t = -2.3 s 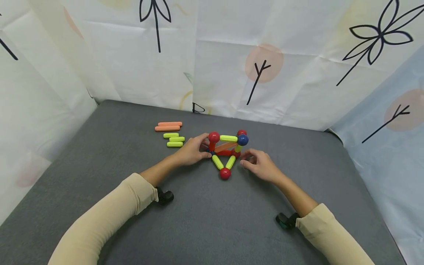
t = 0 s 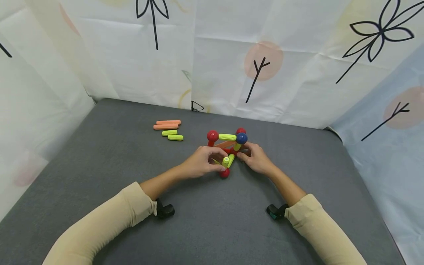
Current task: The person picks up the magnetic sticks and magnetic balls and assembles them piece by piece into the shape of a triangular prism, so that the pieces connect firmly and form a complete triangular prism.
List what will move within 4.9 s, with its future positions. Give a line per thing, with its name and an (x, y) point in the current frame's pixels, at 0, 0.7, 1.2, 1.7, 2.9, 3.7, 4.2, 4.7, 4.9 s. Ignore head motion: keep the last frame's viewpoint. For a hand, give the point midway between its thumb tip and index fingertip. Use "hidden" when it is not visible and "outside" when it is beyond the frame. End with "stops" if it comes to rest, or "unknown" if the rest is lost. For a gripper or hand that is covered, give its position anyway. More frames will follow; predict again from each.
red magnetic ball: (241, 131) (241, 131) (241, 131) (241, 131) (227, 157) stops
left hand: (226, 166) (205, 150) (211, 151) (210, 152) (211, 152) (210, 152) (210, 150) (175, 124) (164, 123)
right hand: (235, 151) (235, 151) (241, 141) (241, 133) (226, 159) (241, 144) (234, 153) stops

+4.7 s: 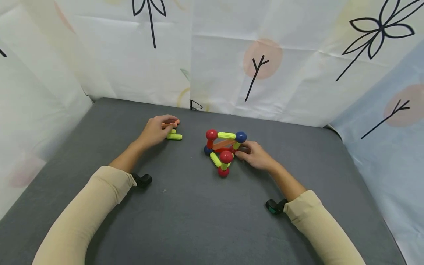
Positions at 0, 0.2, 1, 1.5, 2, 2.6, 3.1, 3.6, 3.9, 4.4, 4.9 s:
long orange magnetic stick: (165, 126) (166, 125) (164, 115) (198, 148) (214, 153) (217, 155) stops
short yellow-green magnetic stick: (174, 137) (174, 137) (174, 137) (174, 137) (174, 137) (174, 137) (174, 137) (175, 139) (180, 138) (204, 145) (217, 147)
left hand: (174, 123) (162, 122) (163, 120) (198, 150) (215, 156) (210, 154) (175, 136) (174, 138) (179, 137) (203, 146) (217, 149)

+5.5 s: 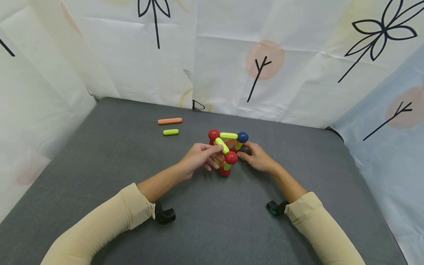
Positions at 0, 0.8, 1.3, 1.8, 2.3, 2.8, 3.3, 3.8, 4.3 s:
short yellow-green magnetic stick: (227, 166) (215, 159) (211, 152) stops
red magnetic ball: (231, 158) (218, 151) (212, 143) stops
short yellow-green magnetic stick: (222, 146) (219, 138) (220, 135) stops
long orange magnetic stick: (170, 121) (170, 121) (170, 121) (170, 121) (170, 121) (170, 121) (168, 120) (176, 131) (202, 154)
left hand: (222, 153) (215, 163) (210, 153) (209, 152) (193, 135) (165, 116) (165, 118) (179, 133) (203, 157)
right hand: (234, 150) (237, 159) (236, 163) stops

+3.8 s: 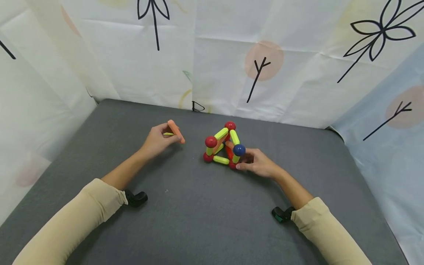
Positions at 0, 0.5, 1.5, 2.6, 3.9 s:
long orange magnetic stick: (176, 132) (202, 155) (222, 153) stops
short yellow-green magnetic stick: (169, 133) (169, 133) (169, 133) (170, 134) (223, 139)
left hand: (179, 134) (203, 158) (224, 155) (178, 134) (218, 136)

